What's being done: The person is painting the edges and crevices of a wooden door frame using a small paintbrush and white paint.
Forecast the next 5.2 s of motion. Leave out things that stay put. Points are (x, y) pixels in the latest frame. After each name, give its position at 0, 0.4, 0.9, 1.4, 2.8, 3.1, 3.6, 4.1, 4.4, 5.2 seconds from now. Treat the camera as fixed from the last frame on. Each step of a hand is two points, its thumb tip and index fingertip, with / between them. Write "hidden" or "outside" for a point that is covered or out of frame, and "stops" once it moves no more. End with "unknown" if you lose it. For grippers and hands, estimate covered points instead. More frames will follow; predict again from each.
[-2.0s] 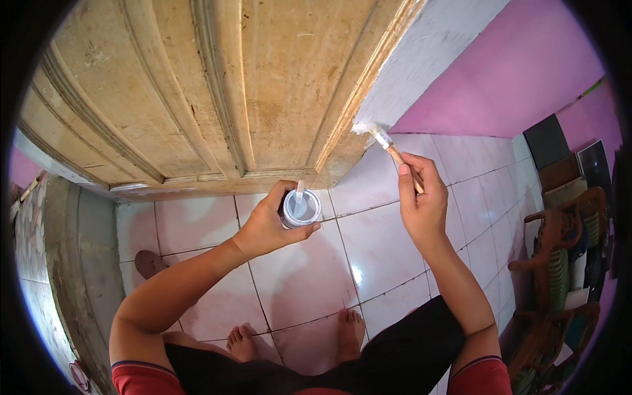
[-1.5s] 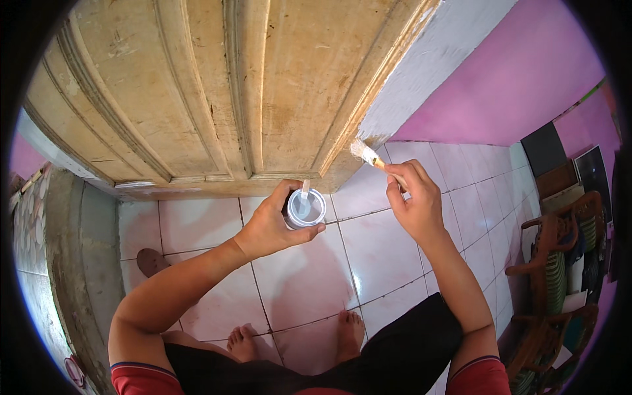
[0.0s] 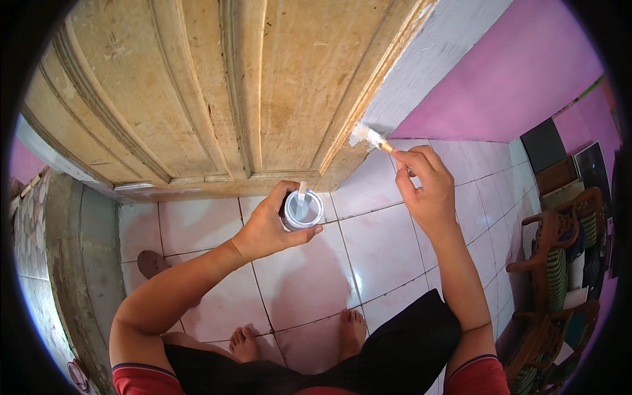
small wooden-handled paintbrush: (387, 147) (380, 157) (382, 168) (381, 168) (379, 159) (478, 148) (571, 177) (571, 178) (569, 175) (560, 174)
right hand: (401, 169)/(397, 159) (397, 173)/(392, 164) (398, 181)/(394, 173) (397, 182)/(394, 173) (397, 176)/(392, 165) (480, 173)/(483, 164) (565, 202)/(563, 186) (564, 201)/(564, 186) (561, 199)/(562, 184) (555, 196)/(552, 185)

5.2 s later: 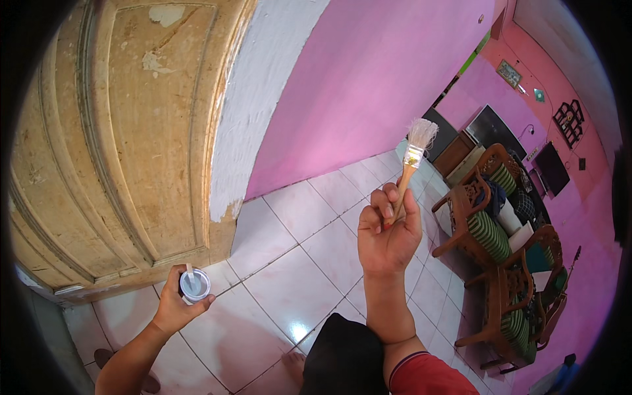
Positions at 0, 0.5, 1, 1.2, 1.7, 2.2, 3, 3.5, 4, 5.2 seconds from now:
small wooden-handled paintbrush: (408, 170) (410, 173) (280, 218) (255, 238) (246, 217) (240, 219) (257, 208) (257, 210) (259, 216) (256, 209)
right hand: (409, 191)/(402, 184) (403, 199)/(408, 187) (293, 224)/(292, 215) (271, 240)/(264, 233) (265, 224)/(255, 217) (260, 226)/(250, 217) (272, 218)/(264, 210) (273, 219)/(266, 210) (274, 224)/(268, 216) (270, 220)/(263, 211)

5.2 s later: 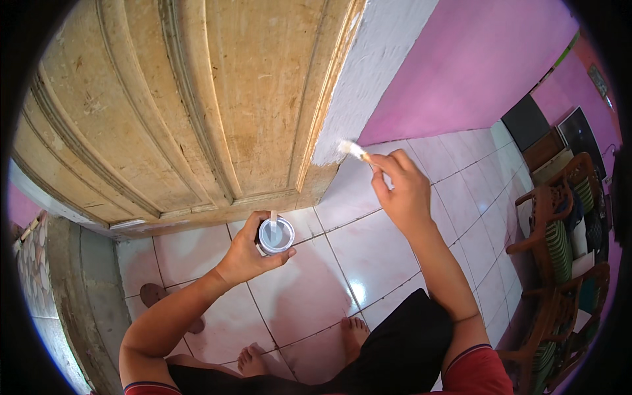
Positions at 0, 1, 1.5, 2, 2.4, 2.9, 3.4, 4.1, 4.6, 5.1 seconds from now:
small wooden-handled paintbrush: (366, 158) (365, 176) (363, 176) (355, 180) (359, 175) (334, 190) (329, 187) (329, 216) (338, 215) (330, 224)
small can of white paint with a stir stick: (275, 235) (273, 233) (275, 233) (277, 236) (273, 234) (276, 234) (277, 235) (284, 222) (288, 222) (291, 224)
left hand: (293, 253)/(276, 220) (291, 252)/(274, 218) (292, 252)/(274, 218) (294, 254)/(276, 220) (290, 252)/(276, 220) (293, 252)/(276, 218) (292, 254)/(275, 219) (302, 242)/(282, 209) (306, 243)/(282, 204) (305, 241)/(285, 208)
right hand: (380, 172)/(374, 161) (382, 181)/(379, 172) (378, 184)/(373, 174) (373, 188)/(364, 180) (383, 185)/(373, 173) (357, 197)/(346, 190) (353, 195)/(342, 184) (350, 226)/(344, 214) (357, 226)/(353, 213) (350, 234)/(343, 218)

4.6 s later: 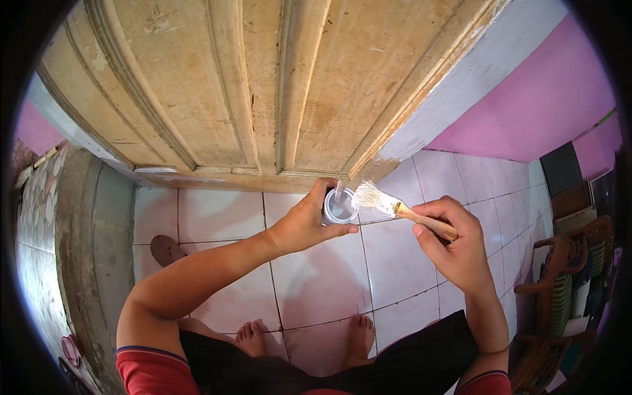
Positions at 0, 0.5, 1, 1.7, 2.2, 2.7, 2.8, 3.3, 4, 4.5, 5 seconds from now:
small wooden-handled paintbrush: (404, 211) (395, 219) (378, 218) (376, 215) (385, 210) (368, 216) (372, 215) (385, 207) (431, 184) (423, 186) (429, 182)
left hand: (355, 231)/(338, 186) (353, 230)/(341, 191) (352, 231)/(337, 191) (351, 230)/(336, 191) (351, 228)/(336, 191) (352, 230)/(337, 191) (351, 229)/(337, 190) (352, 227)/(335, 190) (350, 228)/(334, 193) (344, 228)/(330, 193) (345, 229)/(328, 195)
right hand: (420, 227)/(420, 214) (411, 234)/(411, 216) (394, 234)/(391, 219) (392, 232)/(389, 219) (402, 221)/(402, 208) (387, 232)/(384, 220) (389, 230)/(387, 218) (403, 216)/(404, 209) (444, 195)/(438, 193) (431, 199)/(433, 189) (440, 194)/(442, 185)

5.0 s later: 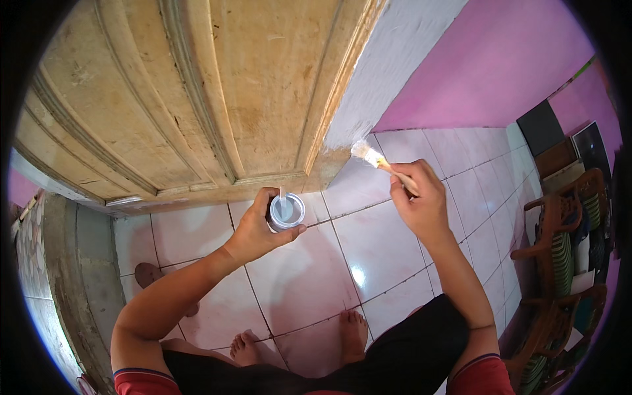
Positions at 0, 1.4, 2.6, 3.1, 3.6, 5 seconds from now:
small wooden-handled paintbrush: (384, 165) (378, 164) (380, 158) (352, 178) (354, 179) (356, 174)
right hand: (399, 176)/(400, 166) (390, 177)/(393, 166) (387, 176)/(390, 165) (373, 191)/(364, 182) (379, 187)/(367, 179) (382, 186)/(367, 175)

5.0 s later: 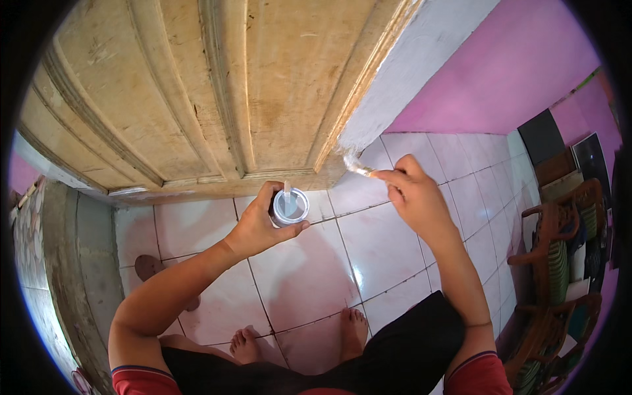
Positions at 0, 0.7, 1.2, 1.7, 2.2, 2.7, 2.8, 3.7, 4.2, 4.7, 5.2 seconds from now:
small wooden-handled paintbrush: (369, 173) (377, 156) (374, 174) (368, 176) (361, 179) (361, 176) (359, 169) (359, 169) (358, 167) (366, 202) (342, 212)
right hand: (394, 186)/(381, 175) (398, 176)/(386, 161) (391, 186)/(385, 172) (379, 185)/(377, 176) (377, 187)/(375, 174) (378, 186)/(372, 175) (376, 182)/(370, 173) (378, 181)/(371, 172) (376, 182)/(370, 172) (389, 210)/(389, 197) (359, 222)/(360, 211)

